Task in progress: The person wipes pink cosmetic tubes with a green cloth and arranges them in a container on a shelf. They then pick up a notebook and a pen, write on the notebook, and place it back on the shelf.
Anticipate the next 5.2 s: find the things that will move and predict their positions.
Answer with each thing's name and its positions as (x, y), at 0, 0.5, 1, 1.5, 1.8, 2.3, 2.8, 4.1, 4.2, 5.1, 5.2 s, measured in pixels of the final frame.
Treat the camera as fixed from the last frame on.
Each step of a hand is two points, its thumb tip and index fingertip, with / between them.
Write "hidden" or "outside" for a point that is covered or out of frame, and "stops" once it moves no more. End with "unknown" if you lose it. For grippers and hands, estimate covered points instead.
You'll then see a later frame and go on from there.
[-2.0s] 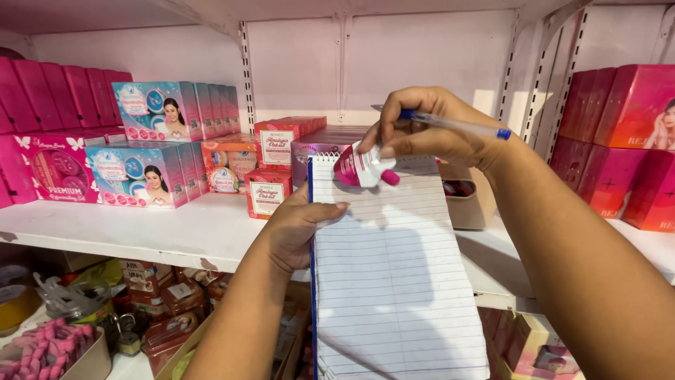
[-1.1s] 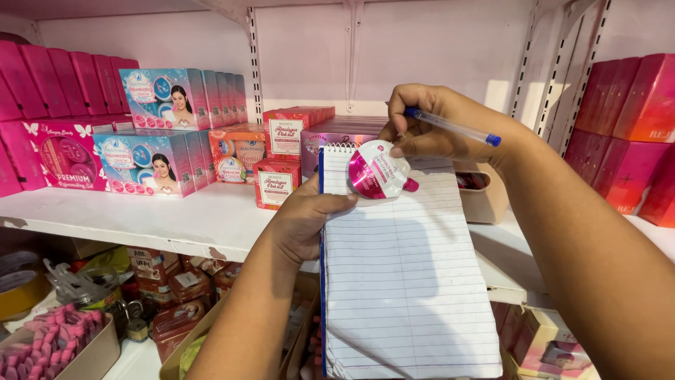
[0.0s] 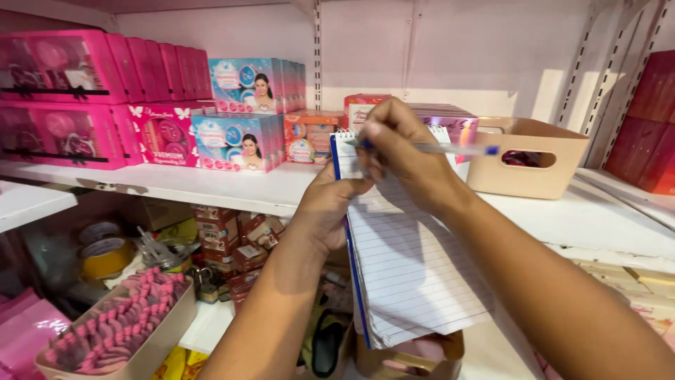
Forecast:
spiral notebook with blue cover: (409, 245) (380, 242) (379, 244) (376, 248) stops
blue-capped ballpoint pen: (430, 148) (361, 160) (363, 165) (369, 166) (369, 166) (371, 168) (370, 167) (376, 163) (376, 164) (380, 163) (387, 160)
left hand: (369, 181)/(370, 162) (342, 197)/(346, 176) (341, 201)/(345, 174) (341, 203)/(345, 176) (341, 206)/(344, 178) (342, 206)/(345, 181) stops
right hand: (374, 113)/(370, 131) (316, 142)/(339, 162) (320, 154)/(341, 170) (317, 161)/(335, 176) (320, 160)/(338, 174) (324, 160)/(340, 174) (323, 163)/(339, 177) (323, 162)/(342, 177) (323, 161)/(343, 177) (333, 162)/(348, 177) (335, 160)/(351, 174)

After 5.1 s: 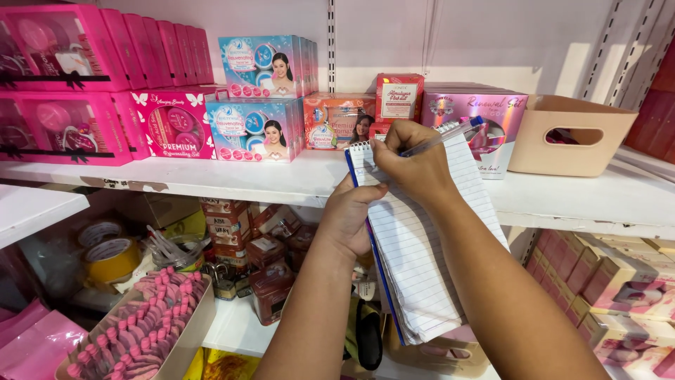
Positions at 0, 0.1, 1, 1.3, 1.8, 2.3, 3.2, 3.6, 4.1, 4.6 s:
spiral notebook with blue cover: (420, 234) (420, 234) (421, 235) (423, 236) (422, 237) (422, 237) (435, 231) (436, 235) stops
blue-capped ballpoint pen: (428, 142) (436, 139) (442, 137) (444, 136) (444, 135) (444, 136) (536, 127) (511, 130) (511, 128) (515, 126)
left hand: (384, 186)/(385, 165) (383, 186)/(385, 167) (385, 186)/(384, 167) (386, 186)/(386, 168) (386, 187)/(385, 166) (387, 187)/(386, 164) (388, 185)/(390, 161) (398, 187)/(390, 161) stops
right hand: (375, 144)/(393, 159) (378, 142)/(396, 156) (383, 144)/(403, 156) (384, 139)/(406, 154) (386, 141)/(406, 155) (387, 143)/(406, 155) (460, 112)/(481, 135) (450, 122)/(468, 143) stops

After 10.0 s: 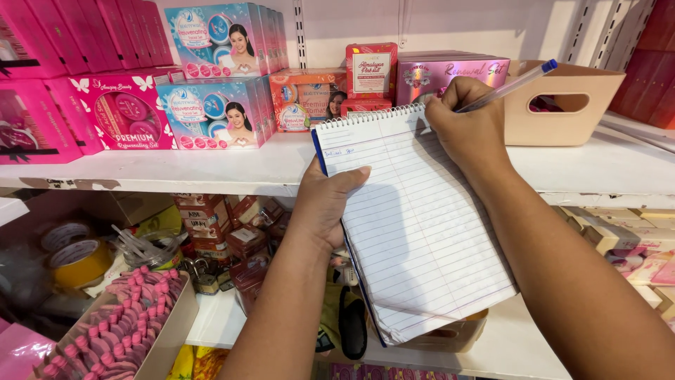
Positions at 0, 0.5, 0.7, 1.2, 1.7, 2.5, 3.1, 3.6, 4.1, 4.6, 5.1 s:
blue-capped ballpoint pen: (493, 96) (487, 98) (503, 94) (512, 95) (486, 95) (489, 94) (486, 95) (493, 92) (488, 94) (497, 92) (497, 93)

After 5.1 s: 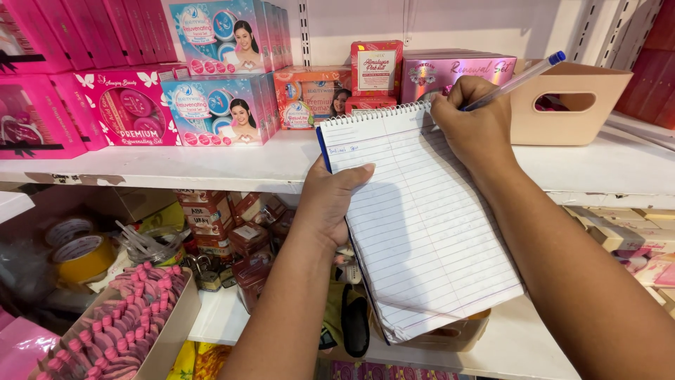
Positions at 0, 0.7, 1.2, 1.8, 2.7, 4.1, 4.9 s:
spiral notebook with blue cover: (419, 215) (419, 214) (366, 217) (213, 347) outside outside outside
blue-capped ballpoint pen: (501, 89) (505, 89) (507, 130) (275, 253) (160, 368) (147, 349) (176, 332)
left hand: (370, 169)/(365, 143) (370, 167)/(365, 143) (325, 182)/(324, 150) (181, 367)/(177, 333) outside outside outside
right hand: (434, 95)/(452, 117) (437, 98)/(455, 118) (481, 66)/(459, 80) (213, 260)/(218, 251) (140, 369)/(115, 356) (125, 358)/(125, 337) (162, 332)/(157, 324)

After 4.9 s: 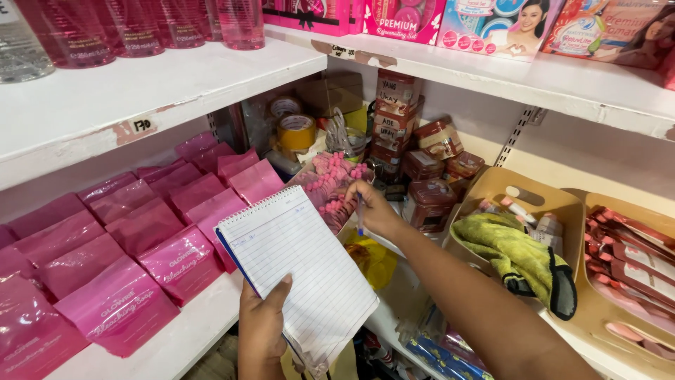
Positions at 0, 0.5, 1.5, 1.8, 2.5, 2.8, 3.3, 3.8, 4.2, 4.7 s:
spiral notebook with blue cover: (298, 270) (304, 268) (312, 261) (316, 255) (314, 245) (313, 245) (313, 243) (315, 248) (321, 239) (330, 233)
blue-capped ballpoint pen: (360, 214) (360, 215) (365, 212) (366, 205) (373, 203) (370, 209) (372, 203) (371, 196) (381, 199) (381, 189)
left hand: (289, 278)/(276, 258) (294, 275)/(282, 258) (303, 267)/(290, 249) (307, 261)/(295, 244) (304, 250)/(292, 234) (303, 250)/(291, 235) (304, 249)/(293, 233) (305, 254)/(296, 238) (313, 243)/(299, 223) (322, 238)/(307, 220)
right hand: (348, 210)/(350, 201) (361, 208)/(352, 203) (362, 205)/(356, 202) (369, 197)/(362, 192) (377, 198)/(371, 193) (376, 200)/(371, 194) (376, 192)/(372, 188) (374, 185)/(369, 181) (382, 190)/(380, 187) (380, 182)/(377, 180)

